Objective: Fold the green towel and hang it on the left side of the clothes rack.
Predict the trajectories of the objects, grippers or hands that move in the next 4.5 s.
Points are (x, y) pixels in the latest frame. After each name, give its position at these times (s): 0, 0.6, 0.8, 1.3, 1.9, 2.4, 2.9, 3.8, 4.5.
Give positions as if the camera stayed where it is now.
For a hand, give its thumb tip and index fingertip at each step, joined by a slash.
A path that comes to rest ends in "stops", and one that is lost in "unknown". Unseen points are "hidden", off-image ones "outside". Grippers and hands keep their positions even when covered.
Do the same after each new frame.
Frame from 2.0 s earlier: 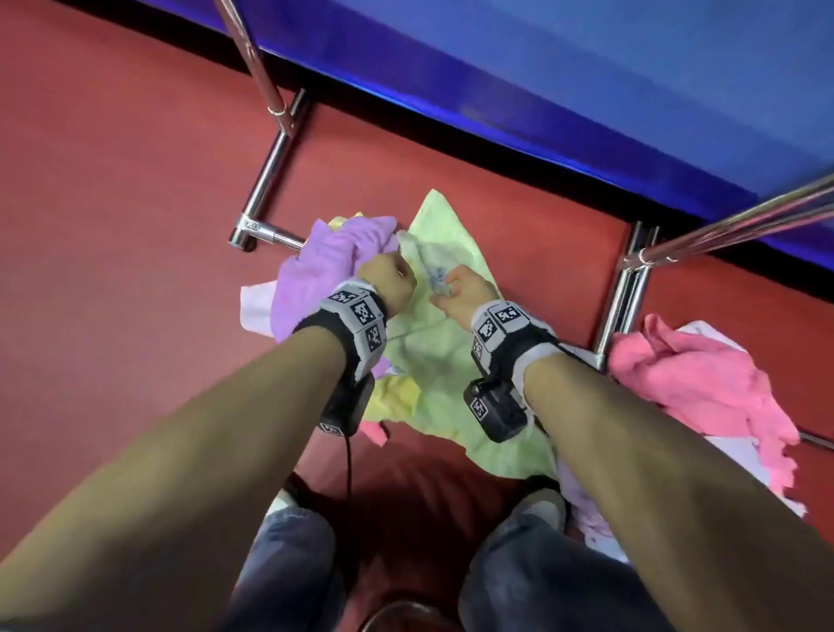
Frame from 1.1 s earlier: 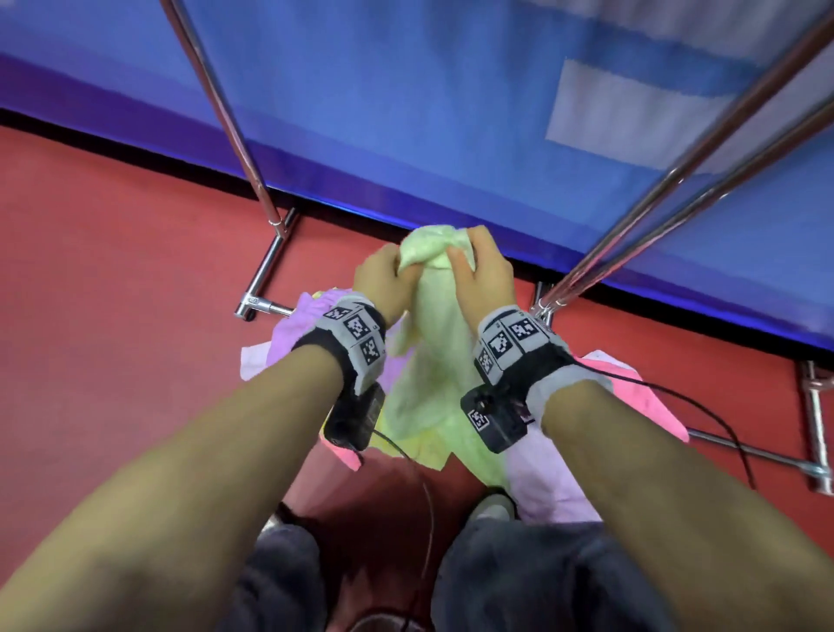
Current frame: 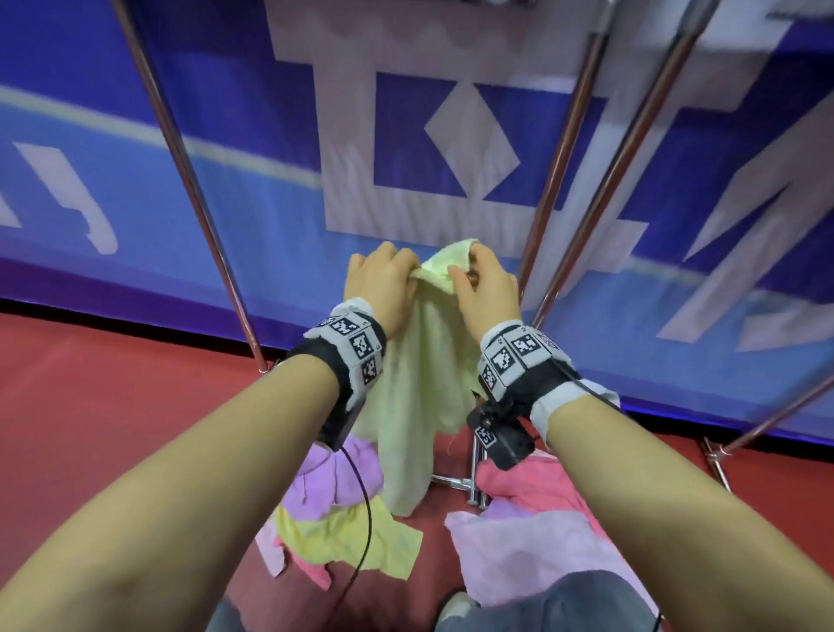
light green towel: (422, 371) (415, 347) (406, 371) (411, 332) (418, 359) (416, 358) (422, 358) (423, 341) (415, 340)
left hand: (409, 267)/(415, 259) (396, 255)/(409, 225) (426, 319)/(408, 284) (406, 239)/(401, 238) (351, 254)/(357, 241) (336, 237)/(347, 224) (357, 238)/(377, 231) (376, 232)/(379, 214) (326, 235)/(327, 229)
right hand: (455, 264)/(460, 250) (452, 295)/(448, 293) (434, 271)/(431, 272) (434, 318)/(446, 315) (494, 290)/(487, 270) (507, 262)/(515, 254) (492, 268)/(470, 254) (468, 260)/(460, 225) (532, 238)/(526, 215)

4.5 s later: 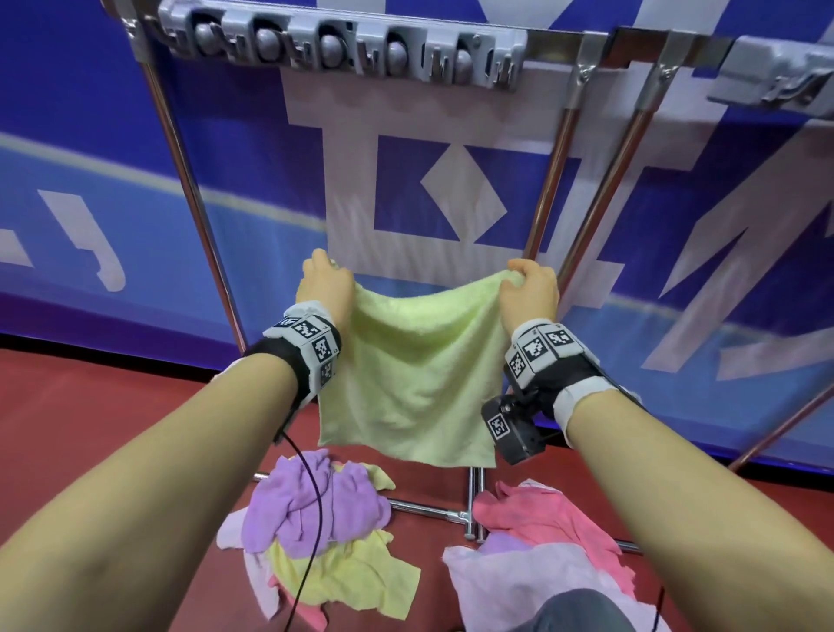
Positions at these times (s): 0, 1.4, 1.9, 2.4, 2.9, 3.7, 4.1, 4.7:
light green towel: (414, 374) (429, 366) (422, 367) (418, 362) (426, 375) (437, 339) (434, 356) (433, 359)
left hand: (334, 279)/(334, 273) (332, 286)/(337, 269) (308, 289)/(311, 274) (362, 260)/(381, 260) (435, 277)/(444, 270) (403, 293)/(398, 299) (390, 272)/(392, 277) (399, 259)/(418, 262)
right hand: (519, 282)/(513, 261) (542, 290)/(532, 278) (549, 298)/(544, 286) (502, 268)/(475, 261) (446, 279)/(439, 262) (477, 252)/(476, 258) (498, 280)/(479, 256) (480, 279)/(437, 283)

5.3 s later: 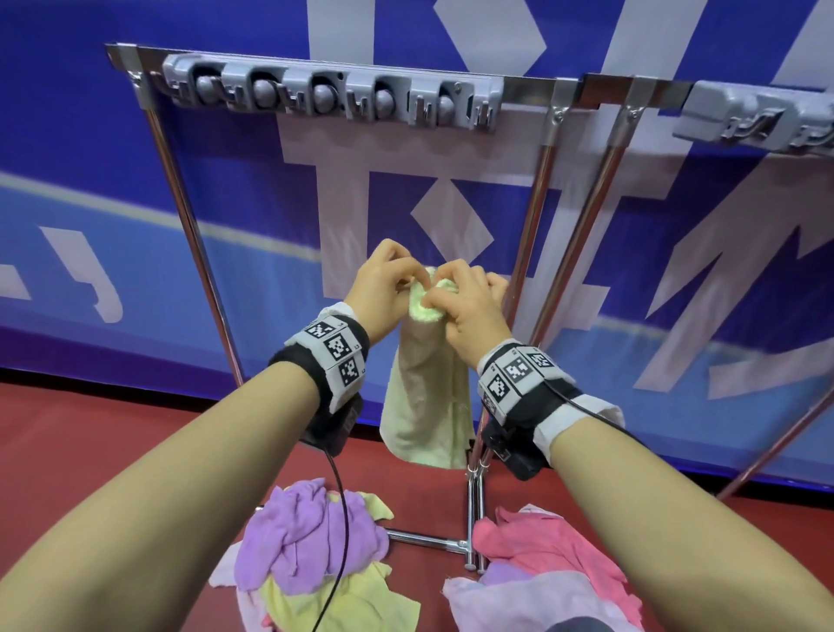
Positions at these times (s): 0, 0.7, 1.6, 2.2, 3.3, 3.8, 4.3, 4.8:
light green towel: (427, 378) (428, 377) (402, 345) (372, 325) (166, 100) (159, 97) (160, 109) (160, 147)
left hand: (418, 284)/(426, 286) (436, 330)/(422, 274) (410, 301)/(410, 294) (367, 301)/(360, 277) (136, 92)/(112, 83) (122, 84)/(135, 62) (148, 87)/(144, 53) (147, 95)/(150, 59)
right hand: (452, 317)/(421, 312) (441, 296)/(444, 296) (445, 309)/(439, 240) (423, 258)/(398, 234) (201, 95)/(183, 74) (192, 120)/(174, 89) (179, 105)/(162, 56) (171, 77)/(171, 69)

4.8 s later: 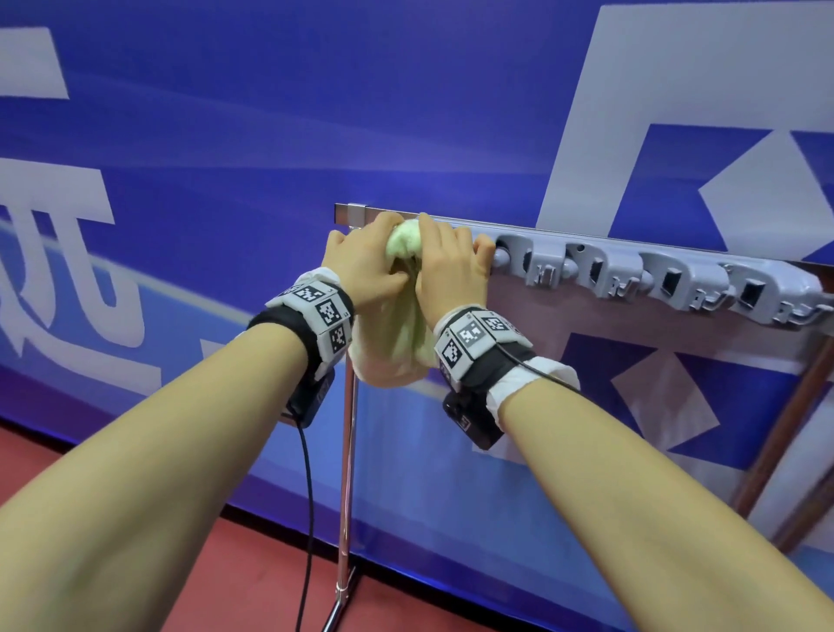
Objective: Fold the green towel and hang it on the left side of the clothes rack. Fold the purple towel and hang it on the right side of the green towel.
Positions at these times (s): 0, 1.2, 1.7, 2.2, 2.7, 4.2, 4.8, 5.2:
light green towel: (394, 313) (394, 319) (421, 297) (411, 312) stops
purple towel: outside outside outside outside outside outside (619, 629) outside
left hand: (405, 269)/(405, 231) (395, 267)/(408, 241) (413, 287)/(393, 259) (509, 461)/(506, 462) outside (479, 599)/(474, 595) (548, 522)/(535, 476) (614, 588)/(594, 595)
right hand: (433, 253)/(421, 240) (425, 294)/(423, 246) (457, 324)/(454, 298) (562, 464)/(547, 455) outside (538, 627)/(539, 602) (673, 556)/(645, 530) (674, 496)/(646, 480)

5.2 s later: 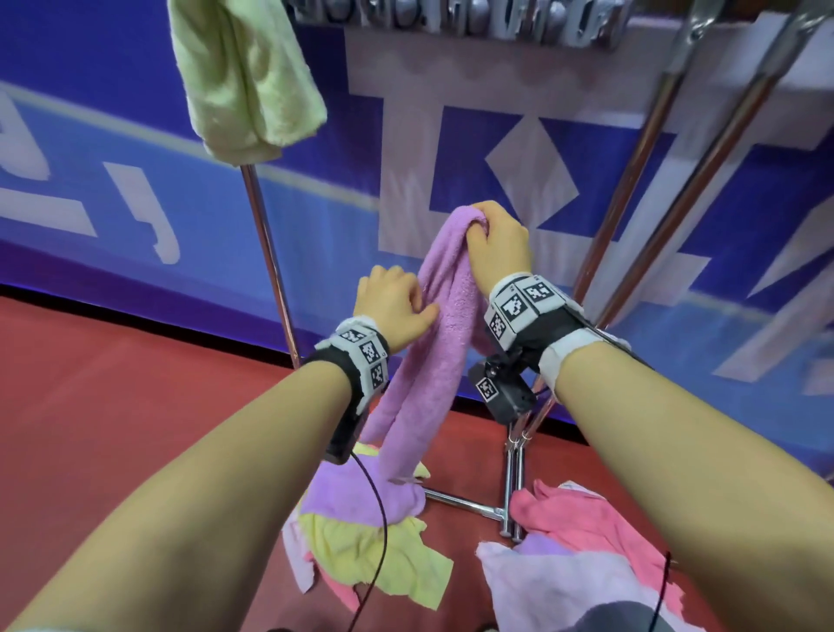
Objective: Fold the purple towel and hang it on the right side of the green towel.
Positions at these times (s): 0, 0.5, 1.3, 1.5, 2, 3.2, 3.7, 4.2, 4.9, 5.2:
purple towel: (433, 332) (511, 334) (508, 300) (496, 295) (476, 342) (497, 317) (481, 317) (506, 313) (481, 288) (469, 286)
left hand: (433, 303)/(417, 308) (443, 279)/(436, 286) (433, 234)/(421, 239) (435, 231)/(431, 237) (433, 221)/(417, 223) (440, 276)/(445, 278) (409, 256)/(405, 246) (483, 263)/(462, 261) (467, 211)/(450, 228) (452, 212)/(441, 226)
right hand: (475, 219)/(461, 214) (528, 228)/(529, 233) (554, 246)/(539, 242) (557, 247)/(532, 234) (522, 230)/(528, 237) (498, 233)/(485, 234) (542, 278)/(535, 255) (491, 248)/(489, 233) (486, 225)/(480, 231) (494, 224)/(486, 226)

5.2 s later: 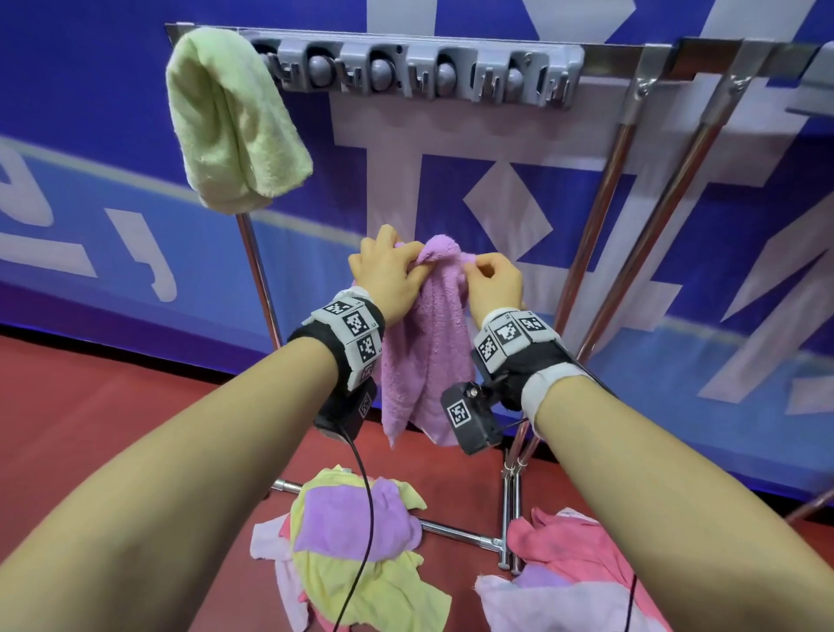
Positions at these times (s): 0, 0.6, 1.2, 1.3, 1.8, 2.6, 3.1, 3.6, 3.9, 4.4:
purple towel: (425, 339) (440, 358) (448, 353) (451, 355) (448, 350) (451, 352) (470, 348) (452, 357) (459, 354) (449, 356)
left hand: (429, 255)/(419, 267) (412, 281)/(441, 256) (422, 264)/(437, 254) (425, 270)/(441, 264) (416, 268)/(433, 273) (448, 264)/(432, 281) (465, 249)/(450, 271) (370, 239)/(368, 237) (340, 262)/(360, 239) (335, 264)/(328, 252)
right hand: (469, 263)/(461, 266) (427, 292)/(431, 288) (471, 276)/(459, 274) (461, 277)/(449, 275) (476, 248)/(469, 267) (492, 246)/(484, 259) (486, 248)/(480, 267) (565, 265)/(543, 257) (584, 258)/(572, 242) (583, 280)/(574, 269)

